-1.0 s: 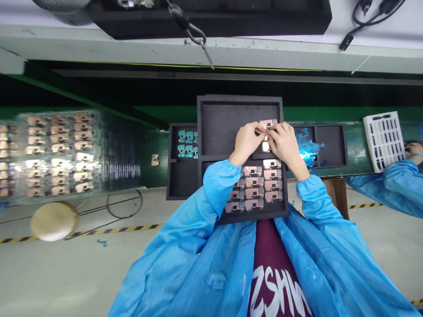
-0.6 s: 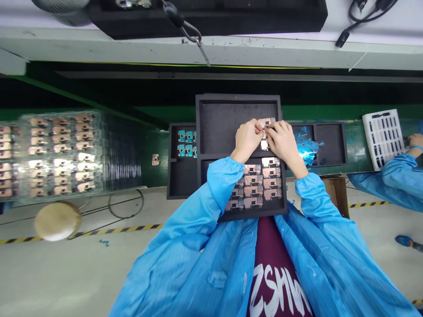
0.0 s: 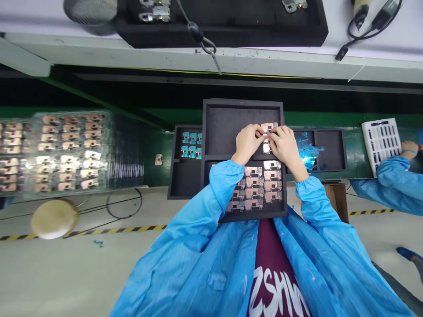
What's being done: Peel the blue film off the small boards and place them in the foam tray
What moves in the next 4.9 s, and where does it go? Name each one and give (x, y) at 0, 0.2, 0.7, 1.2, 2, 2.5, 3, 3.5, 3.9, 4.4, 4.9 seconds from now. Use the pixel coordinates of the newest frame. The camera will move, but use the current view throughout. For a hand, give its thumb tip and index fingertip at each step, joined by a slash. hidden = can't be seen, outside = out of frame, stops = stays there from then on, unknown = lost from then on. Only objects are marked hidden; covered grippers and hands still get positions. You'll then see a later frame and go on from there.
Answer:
small copper-colored board: hidden hidden hidden (197, 169) (210, 171) (218, 168) (214, 173) (233, 166) (235, 153) (268, 112) (272, 115)
blue film piece: hidden hidden hidden hidden hidden hidden hidden (233, 176) (245, 180) (308, 156) (306, 155)
left hand: (264, 137)/(264, 136) (263, 133)/(263, 135) (161, 156)/(162, 159) (203, 165)/(195, 167) (205, 176)/(201, 174) (210, 178)/(218, 169) (201, 189)/(216, 171) (227, 172)/(232, 163) (233, 154)/(233, 151) (264, 110)/(269, 112) (268, 114)/(274, 117)
right hand: (270, 138)/(266, 137) (270, 138)/(266, 137) (275, 137)/(275, 127) (296, 149)/(299, 138) (205, 175)/(210, 174) (220, 171)/(217, 166) unknown

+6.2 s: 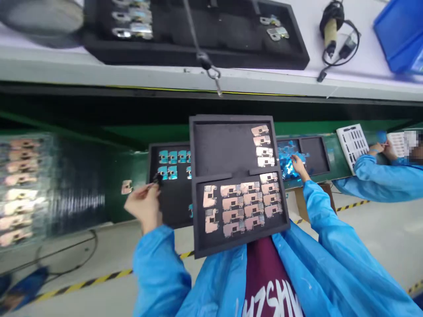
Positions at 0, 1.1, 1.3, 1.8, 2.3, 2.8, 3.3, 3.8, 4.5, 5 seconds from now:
small copper-colored board: (157, 180) (277, 171) (276, 174) (247, 155) (250, 161) stops
small copper-colored board: hidden hidden hidden hidden hidden (187, 214) (196, 205) (151, 199) (220, 188) (258, 196)
blue film piece: (157, 180) (278, 172) (276, 183) (290, 178) (299, 164) hidden hidden hidden hidden hidden
blue film piece: hidden hidden hidden hidden hidden (187, 214) (197, 205) (153, 198) (222, 185) (263, 197)
left hand: (163, 175)/(154, 189) (281, 176)/(276, 170) (278, 175)/(273, 169) (249, 156)/(247, 151) (249, 158)/(251, 159) (129, 175)/(136, 172) (196, 203)/(184, 200) (152, 204)/(151, 205) (221, 192)/(223, 194) (249, 195)/(249, 192)
right hand: (289, 155)/(290, 155) (286, 171)/(281, 170) (284, 173)/(278, 172) (295, 178)/(290, 176) (299, 162)/(298, 164) (299, 160)/(297, 161) (294, 156)/(294, 153) (246, 187)/(243, 174) (224, 184)/(222, 186) (256, 188)/(247, 185)

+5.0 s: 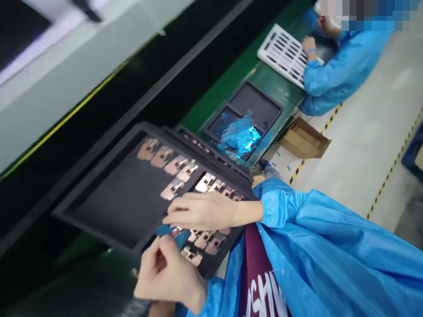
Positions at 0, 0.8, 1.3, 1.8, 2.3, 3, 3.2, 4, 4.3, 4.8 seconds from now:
small copper-colored board: (169, 232) (166, 232) (106, 215) (155, 177) (154, 180) stops
small copper-colored board: hidden hidden hidden hidden (55, 315) (125, 247) (100, 264) (108, 263) (119, 256) (128, 253)
blue film piece: (169, 232) (183, 229) (207, 189) (250, 127) hidden hidden hidden hidden hidden hidden
blue film piece: hidden hidden hidden hidden (55, 315) (125, 246) (100, 264) (111, 260) (122, 254) (139, 252)
left hand: (167, 234)/(165, 230) (155, 238)/(164, 225) (106, 216)/(109, 209) (145, 177)/(154, 172) outside (136, 243)/(127, 243) (114, 263)/(107, 259) (104, 274)/(115, 264) (115, 267)/(129, 260) (116, 269)/(121, 251)
right hand: (170, 220)/(166, 220) (187, 224)/(172, 236) (196, 202)/(191, 205) (245, 127)/(250, 128) (238, 131)/(241, 132) (233, 127)/(238, 116) (205, 146)/(213, 130) (92, 284)/(95, 267) (104, 261)/(111, 263) (126, 241)/(99, 259)

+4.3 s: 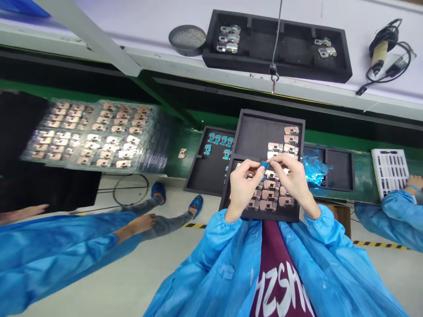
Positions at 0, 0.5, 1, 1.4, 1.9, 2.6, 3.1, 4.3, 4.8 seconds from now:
small copper-colored board: (264, 165) (269, 168) (261, 161) (275, 133) (274, 139) stops
small copper-colored board: hidden hidden hidden hidden hidden (217, 154) (215, 148) (279, 166) (274, 169)
blue film piece: (264, 165) (269, 172) (266, 171) (322, 172) (316, 173) hidden hidden hidden hidden
blue film piece: hidden hidden hidden hidden hidden (217, 154) (216, 148) (276, 173) (275, 178)
left hand: (263, 167)/(263, 170) (270, 170)/(271, 165) (262, 159)/(261, 158) (276, 142)/(271, 134) (270, 139)/(271, 137) (219, 155)/(216, 154) (216, 153)/(218, 151) (279, 168)/(281, 166) (274, 169)/(275, 166)
right hand: (271, 163)/(267, 165) (278, 165)/(272, 160) (278, 185)/(272, 186) (324, 172)/(323, 172) (319, 174)/(318, 174) (313, 169)/(313, 169) unknown

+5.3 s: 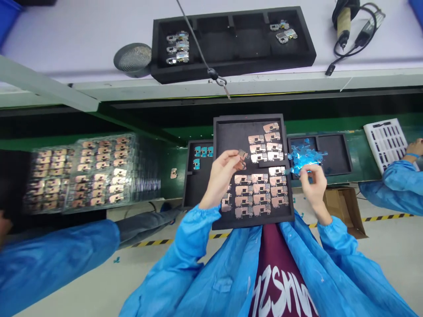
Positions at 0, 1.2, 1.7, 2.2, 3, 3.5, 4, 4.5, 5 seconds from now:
small copper-colored board: (241, 159) (255, 127) stops
small copper-colored board: hidden (218, 193) (219, 193) (177, 189) (268, 176) (252, 181) (232, 186) (228, 180) (241, 155)
blue film piece: hidden (218, 193) (219, 193) (176, 189) (268, 176) (252, 180) (232, 185) (235, 188) (312, 165)
left hand: (243, 155)/(241, 152) (188, 182)/(191, 181) (224, 190)/(217, 188) (183, 186)/(174, 183) (266, 178)/(268, 178) (246, 175)/(244, 171) (234, 192)/(240, 174) (226, 181)/(230, 177) (242, 152)/(243, 153)
right hand: (301, 171)/(301, 169) (308, 160)/(310, 160) (302, 150)/(303, 149) unknown

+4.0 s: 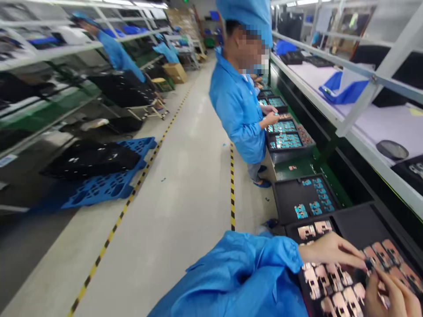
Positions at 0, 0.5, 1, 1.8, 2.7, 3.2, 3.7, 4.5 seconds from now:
small copper-colored board: (369, 264) (364, 254) (366, 248) (354, 240) stops
small copper-colored board: hidden hidden hidden (316, 189) (327, 198) (370, 261) (372, 267) (372, 277)
blue film piece: (369, 264) (362, 265) outside hidden hidden hidden hidden hidden
blue film piece: hidden hidden hidden (316, 189) (327, 198) (370, 261) (372, 267) (366, 281)
left hand: (373, 273)/(368, 262) (361, 251)/(354, 248) (366, 245)/(366, 247) (307, 185)/(308, 186) (324, 195)/(328, 196) (369, 254)/(372, 250) (374, 268)/(374, 266) (377, 276)/(373, 269)

